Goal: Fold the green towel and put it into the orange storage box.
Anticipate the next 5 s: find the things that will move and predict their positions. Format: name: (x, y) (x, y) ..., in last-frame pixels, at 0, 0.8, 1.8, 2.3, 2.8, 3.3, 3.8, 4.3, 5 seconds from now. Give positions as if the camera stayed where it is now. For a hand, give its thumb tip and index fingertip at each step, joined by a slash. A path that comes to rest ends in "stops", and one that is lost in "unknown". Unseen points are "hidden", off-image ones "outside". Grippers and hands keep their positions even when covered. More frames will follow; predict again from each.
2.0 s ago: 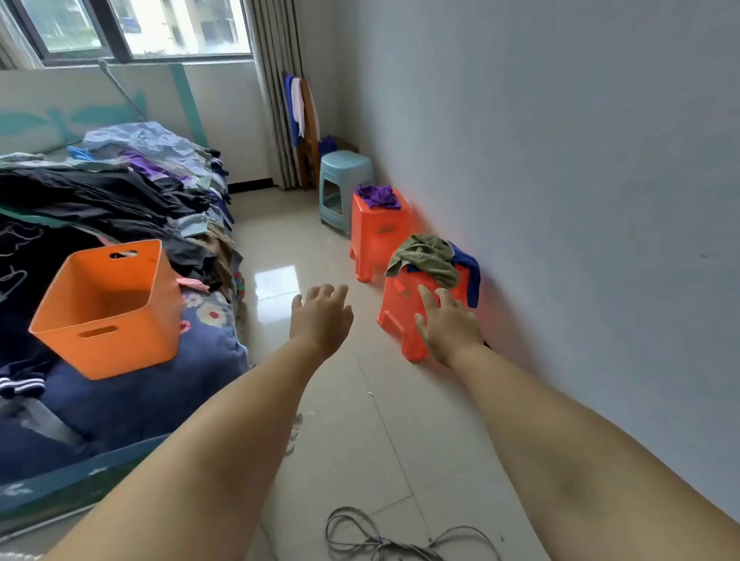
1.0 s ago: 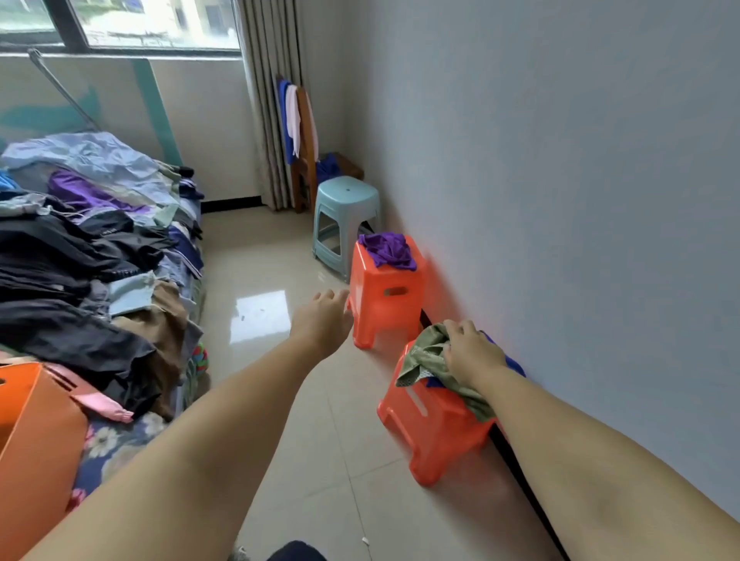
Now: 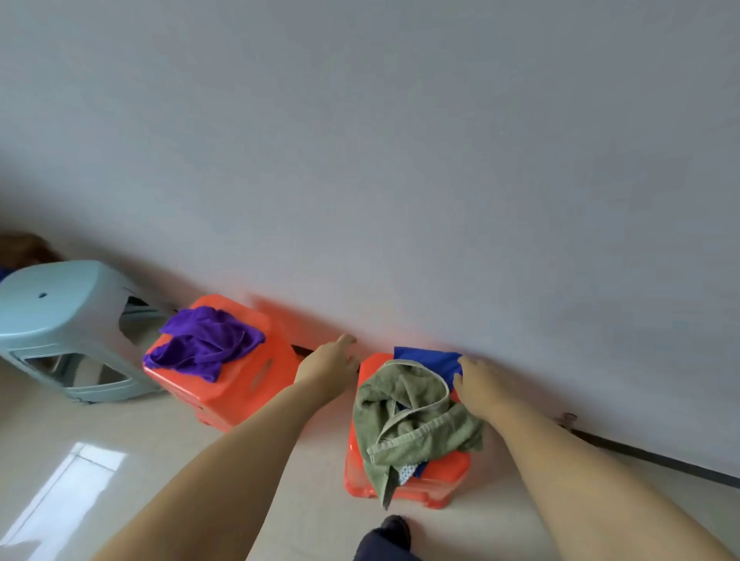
green striped towel: (407, 419) (408, 417) (418, 401) (460, 347) (440, 342) (453, 333) (447, 310) (449, 315) (453, 291)
left hand: (352, 352)/(354, 336) (410, 359)/(416, 348) (385, 365)/(391, 368) (425, 328)/(446, 359) (385, 295)/(388, 295) (382, 260)/(388, 268) (375, 235)/(378, 241) (381, 245)/(383, 243) (376, 227)/(370, 227)
right hand: (456, 371)/(460, 360) (407, 410)/(404, 412) (434, 376)/(424, 368) (477, 316)/(467, 310) (505, 328)/(502, 323) (548, 324)/(546, 332) (562, 319)/(561, 318) (578, 306)/(574, 301) (592, 292)/(590, 290)

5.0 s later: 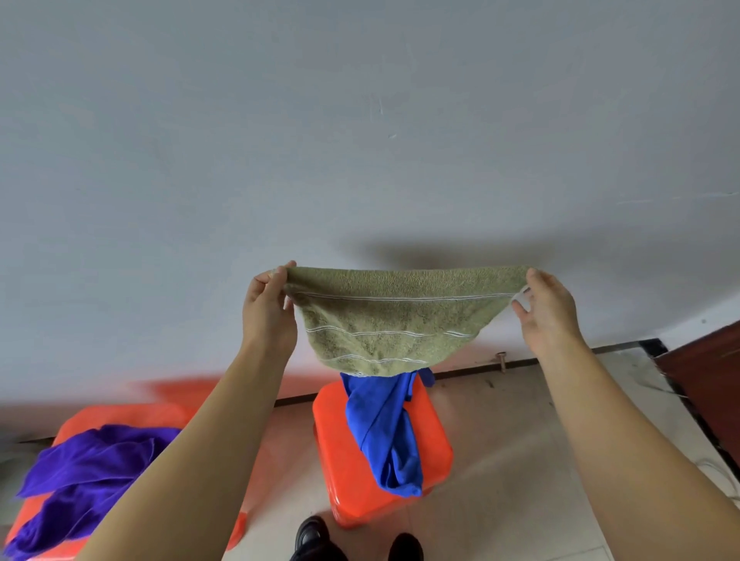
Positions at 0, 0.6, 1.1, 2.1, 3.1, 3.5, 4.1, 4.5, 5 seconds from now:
green striped towel: (399, 317) (394, 323) (385, 434) (386, 424) (352, 409) (352, 412) (370, 398) (453, 456) outside
left hand: (286, 275)/(280, 280) (281, 308)/(287, 305) (292, 497)/(301, 477) (327, 427)/(314, 439) (315, 409)/(331, 418) (334, 407)/(333, 404) (343, 396)/(349, 385) (430, 417)/(439, 420) outside
right hand: (524, 271)/(525, 272) (508, 298)/(502, 299) (494, 455)/(489, 459) (449, 436)/(459, 452) (317, 446)/(315, 438) (378, 404)/(375, 407) (394, 395)/(389, 388) (482, 483)/(479, 458) outside

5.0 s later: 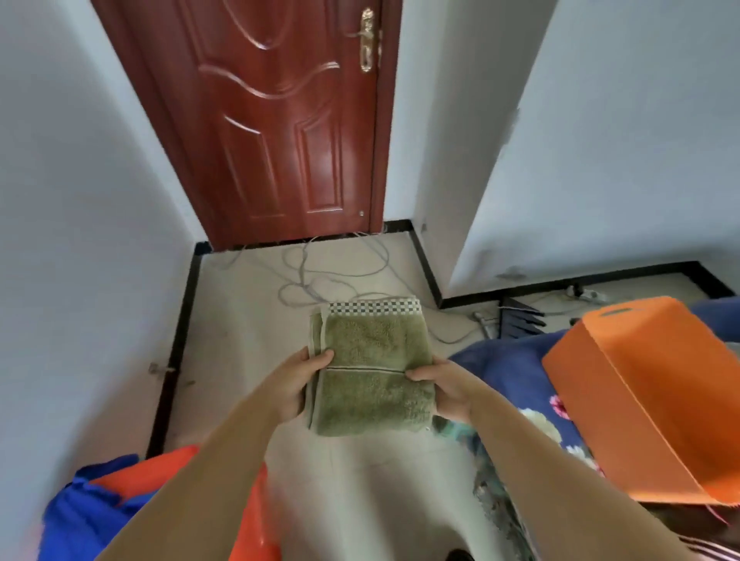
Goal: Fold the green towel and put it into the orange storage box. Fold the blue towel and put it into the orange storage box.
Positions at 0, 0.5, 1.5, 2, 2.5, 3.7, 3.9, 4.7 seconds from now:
green striped towel: (371, 368) (618, 350) (608, 391) (619, 378) (665, 339) hidden hidden hidden
left hand: (336, 354)/(345, 350) (594, 319)/(594, 317) (601, 352)/(597, 347) (612, 349)/(608, 339) (634, 268)/(629, 267) (101, 550)/(108, 531) outside outside
right hand: (405, 381)/(394, 357) (645, 379)/(634, 357) (604, 402)/(606, 404) (647, 395)/(654, 398) (679, 297)/(674, 300) (185, 424)/(186, 421) (143, 466)/(146, 463) (137, 475)/(143, 473)

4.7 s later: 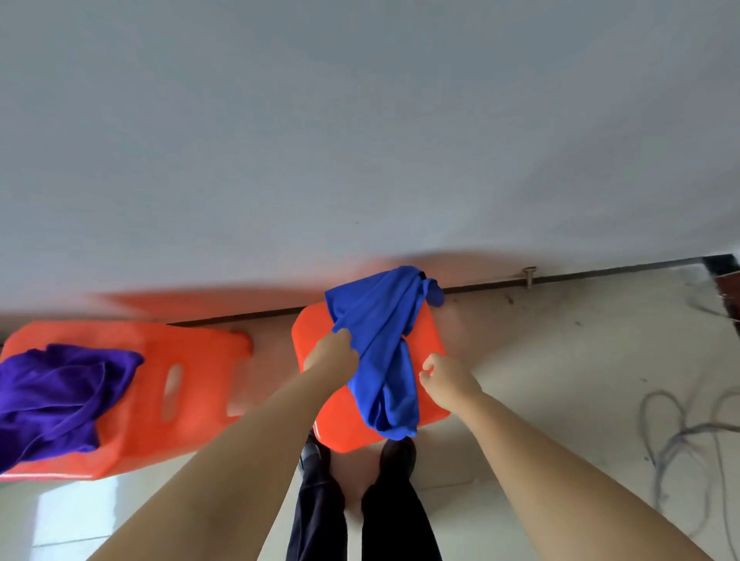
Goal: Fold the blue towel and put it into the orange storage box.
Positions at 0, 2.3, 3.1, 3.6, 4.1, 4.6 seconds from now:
blue towel: (382, 341) (314, 310) (333, 297) (347, 266) (372, 254) (304, 164)
left hand: (346, 350)/(345, 340) (251, 272)/(282, 256) (146, 201)/(173, 202) (201, 271)/(193, 296) (120, 169)/(128, 161) outside
right hand: (426, 370)/(428, 366) (408, 297)/(409, 309) (515, 187)/(500, 194) (559, 127)/(536, 132) (643, 82)/(612, 87) (692, 6)/(681, 34)

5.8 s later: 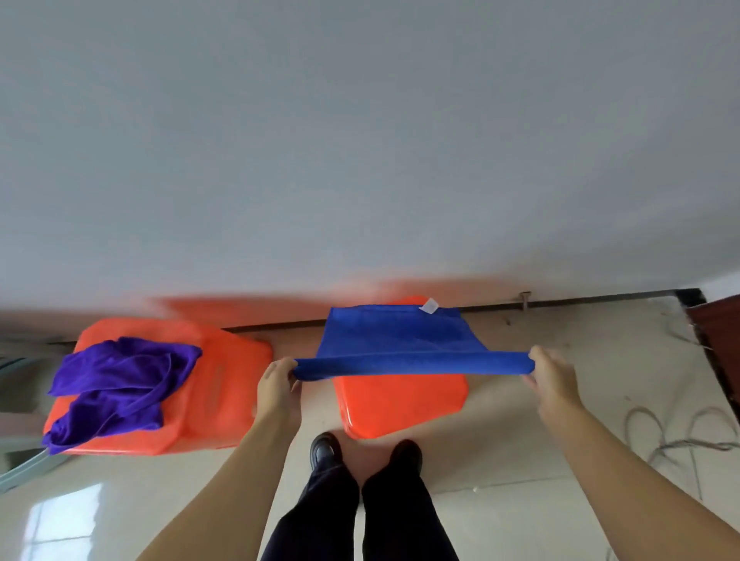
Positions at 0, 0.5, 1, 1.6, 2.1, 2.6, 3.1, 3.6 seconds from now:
blue towel: (405, 345) (402, 365) (400, 364) (384, 352) (362, 350) (367, 345) (392, 321) (493, 379)
left hand: (293, 366)/(294, 363) (321, 347)/(322, 346) (339, 344)/(330, 349) (331, 359)/(341, 354) (322, 337)/(339, 349) (359, 336)/(362, 334) (376, 294)/(379, 301) (471, 353)/(478, 342)
right hand: (530, 353)/(525, 356) (492, 349)/(492, 353) (462, 356)/(465, 369) (430, 336)/(425, 326) (320, 361)/(330, 344) (395, 341)/(392, 346) (426, 311)/(417, 308) (532, 417)/(532, 386)

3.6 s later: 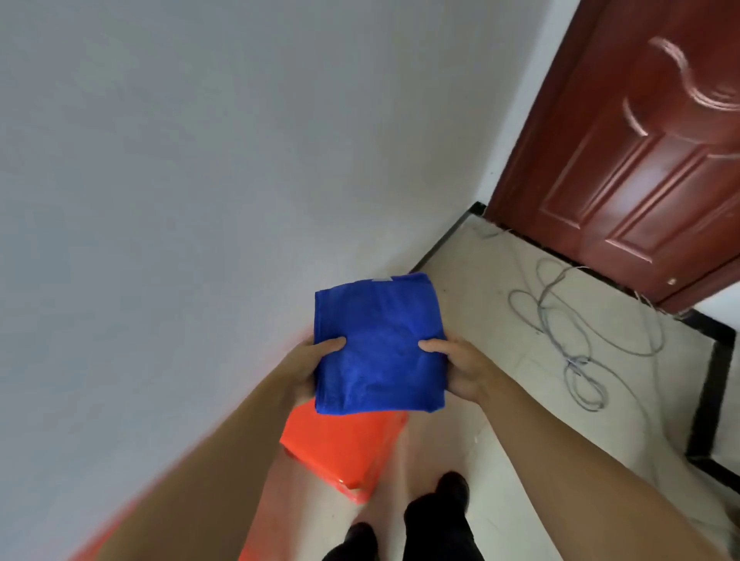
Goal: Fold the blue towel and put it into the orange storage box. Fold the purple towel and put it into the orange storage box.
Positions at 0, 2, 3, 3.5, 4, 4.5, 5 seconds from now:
blue towel: (379, 345) outside outside outside hidden hidden hidden
left hand: (352, 340)/(354, 331) outside outside outside (377, 445)/(374, 430) outside outside
right hand: (415, 346)/(404, 329) outside outside outside (476, 421)/(472, 442) outside outside

